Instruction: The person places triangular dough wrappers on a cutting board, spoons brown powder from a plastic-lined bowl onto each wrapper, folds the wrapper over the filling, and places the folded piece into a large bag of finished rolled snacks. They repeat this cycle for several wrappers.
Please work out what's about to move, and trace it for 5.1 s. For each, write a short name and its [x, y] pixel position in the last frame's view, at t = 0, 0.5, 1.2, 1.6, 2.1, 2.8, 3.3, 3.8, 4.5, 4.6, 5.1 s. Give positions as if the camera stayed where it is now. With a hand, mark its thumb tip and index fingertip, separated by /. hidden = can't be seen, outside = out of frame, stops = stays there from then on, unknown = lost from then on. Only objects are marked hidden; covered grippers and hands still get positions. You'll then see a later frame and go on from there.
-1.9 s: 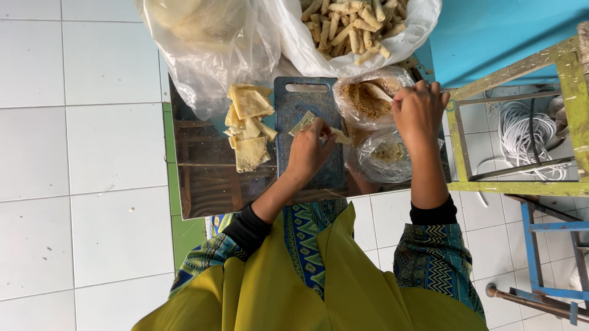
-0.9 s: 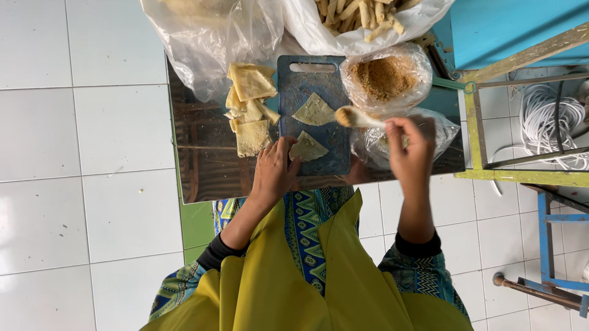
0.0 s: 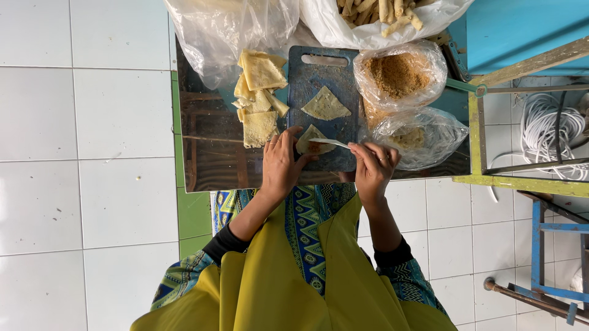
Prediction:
white plastic spoon: [331, 143] [334, 144] [415, 80] [415, 80] [415, 80] [415, 80] [415, 80] [415, 80] [415, 80] [411, 78] [398, 73]
triangular dough wrapper: [314, 142] [313, 142] [317, 143] [315, 142] [315, 137] [314, 138] [315, 135] [312, 132] [329, 110] [373, 64] hidden
left hand: [317, 156]/[300, 126] [312, 156]/[298, 129] [304, 154]/[298, 133] [302, 157]/[306, 144] [303, 140]/[304, 137] [308, 146]/[304, 140] [307, 139]/[306, 135] [308, 130]/[305, 128] [296, 104]/[294, 97] [304, 107]/[297, 101] [310, 111]/[306, 108]
right hand: [352, 149]/[352, 145] [356, 148]/[355, 148] [341, 141]/[352, 137] [325, 151]/[330, 143] [325, 143]/[324, 137] [321, 145]/[323, 139] [322, 144]/[322, 136] [322, 134]/[321, 128] [341, 114]/[342, 97] [381, 73]/[388, 65] [400, 69]/[409, 68]

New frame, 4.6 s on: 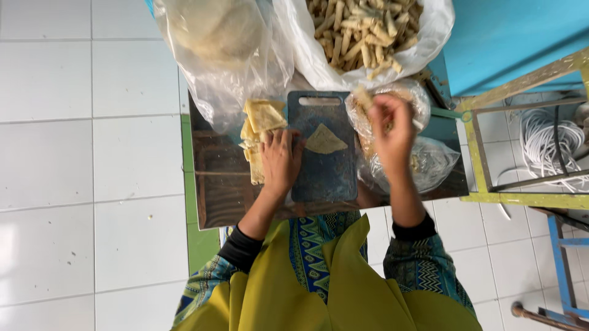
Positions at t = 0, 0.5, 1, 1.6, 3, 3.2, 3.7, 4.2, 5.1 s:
white plastic spoon: [401, 110] [390, 104] [381, 112] [391, 125] [391, 121] stops
triangular dough wrapper: [324, 141] [324, 141] [324, 141] [340, 143] [317, 161] [314, 159] [314, 162] [313, 158] [312, 156]
left hand: [305, 141]/[298, 136] [311, 144]/[307, 142] [307, 144]/[303, 141] [338, 135]/[330, 123] [300, 169]/[295, 151] [304, 175]/[298, 157] [303, 175]/[305, 171] [304, 168]/[302, 165] [306, 163]/[300, 161]
right hand: [373, 107]/[379, 99] [391, 100]/[400, 99] [383, 106]/[384, 108] [392, 129]/[393, 127] [340, 150]/[347, 145] [321, 164]/[327, 160] [315, 181]/[317, 166] [314, 175]/[312, 165] [310, 160]/[318, 156]

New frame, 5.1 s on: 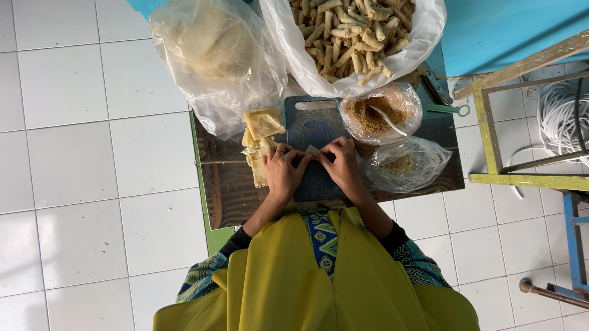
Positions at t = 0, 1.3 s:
triangular dough wrapper: [313, 153] [310, 139]
left hand: [309, 158]/[303, 156] [279, 152]/[266, 143]
right hand: [313, 154]/[320, 151] [312, 142]/[307, 124]

